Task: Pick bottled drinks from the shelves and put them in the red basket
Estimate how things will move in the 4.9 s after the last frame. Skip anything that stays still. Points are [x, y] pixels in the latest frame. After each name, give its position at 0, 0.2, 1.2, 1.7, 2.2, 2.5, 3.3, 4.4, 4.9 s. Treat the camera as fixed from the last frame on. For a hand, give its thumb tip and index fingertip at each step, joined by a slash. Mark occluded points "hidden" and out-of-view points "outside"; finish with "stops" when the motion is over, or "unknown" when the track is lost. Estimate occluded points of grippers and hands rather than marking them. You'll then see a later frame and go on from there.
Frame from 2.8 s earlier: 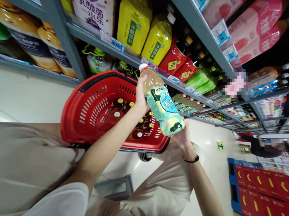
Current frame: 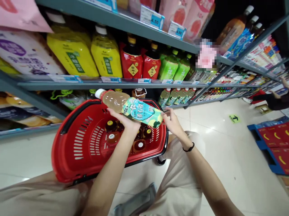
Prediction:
guava drink bottle with teal label and white cap: [131, 109] [129, 113] [125, 116] [126, 124] [134, 111] [136, 109] [124, 112] [112, 116] [115, 117]
left hand: [107, 108]/[125, 96] [113, 115]/[127, 104] [121, 104]/[131, 99] [115, 109]/[125, 104] unknown
right hand: [161, 113]/[163, 110] [163, 116]/[165, 113] [163, 113]/[158, 120] [155, 134]/[146, 124] [153, 126]/[143, 119] [143, 138]/[151, 110] [149, 126]/[134, 129] [135, 148]/[137, 123] [137, 138]/[146, 146]

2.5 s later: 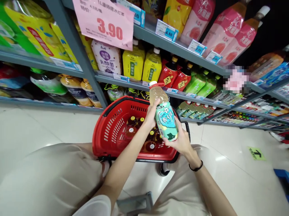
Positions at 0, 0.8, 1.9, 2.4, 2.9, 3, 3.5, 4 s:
guava drink bottle with teal label and white cap: [163, 113] [157, 113] [148, 113] [149, 115] [150, 116] [150, 116] [158, 110] [153, 125]
left hand: [159, 99]/[163, 101] [137, 97]/[157, 97] [129, 99]/[153, 96] unknown
right hand: [163, 139]/[174, 117] [175, 130]/[159, 129] [158, 146]/[165, 124] [159, 138]/[163, 148] [164, 140]/[163, 144] [167, 137]/[167, 141] [174, 138]/[174, 141] [177, 142]/[176, 144]

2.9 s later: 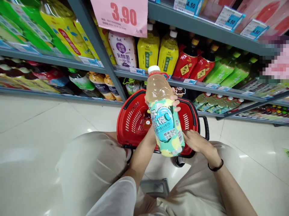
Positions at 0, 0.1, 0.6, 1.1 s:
guava drink bottle with teal label and white cap: [167, 109] [167, 109] [175, 102] [168, 117]
right hand: [181, 134]/[180, 137] [185, 131]/[184, 135] [192, 133]/[191, 136] [195, 137]/[194, 139]

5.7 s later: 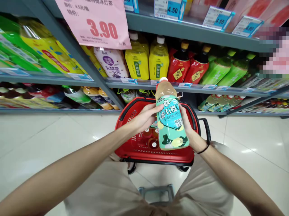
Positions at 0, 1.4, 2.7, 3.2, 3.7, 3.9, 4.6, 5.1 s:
guava drink bottle with teal label and white cap: [170, 115] [165, 125] [152, 121] [152, 125] [150, 125] [151, 122] [149, 122] [149, 125]
left hand: [166, 105]/[168, 108] [167, 112]/[163, 106] [145, 91]/[159, 102] [148, 94]/[154, 98] [137, 92]/[150, 96] [132, 86]/[151, 93] [137, 89]/[143, 92] [139, 91]/[142, 95]
right hand: [178, 104]/[163, 109] [172, 116]/[160, 123] [163, 121]/[153, 124] [163, 123]/[153, 127] unknown

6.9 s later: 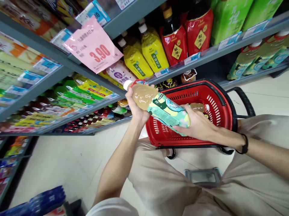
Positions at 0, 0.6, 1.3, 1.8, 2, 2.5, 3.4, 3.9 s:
guava drink bottle with teal label and white cap: [158, 107] [164, 116] [165, 115] [165, 115] [165, 115] [165, 115] [163, 112] [161, 112]
left hand: [130, 87]/[146, 86] [147, 91]/[154, 90] [149, 91]/[155, 90] [149, 92]/[155, 90] [149, 91]/[155, 90] [148, 92]/[155, 90] [141, 89]/[151, 87] [141, 88]/[150, 90]
right hand: [173, 127]/[179, 109] [171, 132]/[173, 124] [171, 129]/[173, 123] [171, 130]/[172, 122] [171, 130]/[172, 122] [172, 130]/[172, 122] [172, 129]/[174, 117] [171, 128]/[172, 119]

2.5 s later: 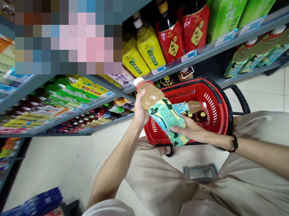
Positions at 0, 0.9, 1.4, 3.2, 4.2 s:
guava drink bottle with teal label and white cap: [162, 112] [159, 109] [157, 110] [180, 129] [168, 125]
left hand: [144, 89]/[151, 87] [136, 85]/[147, 85] [136, 85]/[146, 87] [152, 90]/[169, 90] [185, 134]/[176, 108]
right hand: [168, 128]/[169, 120] [169, 126]/[171, 115] [167, 125]/[169, 116] [180, 103]/[164, 113] unknown

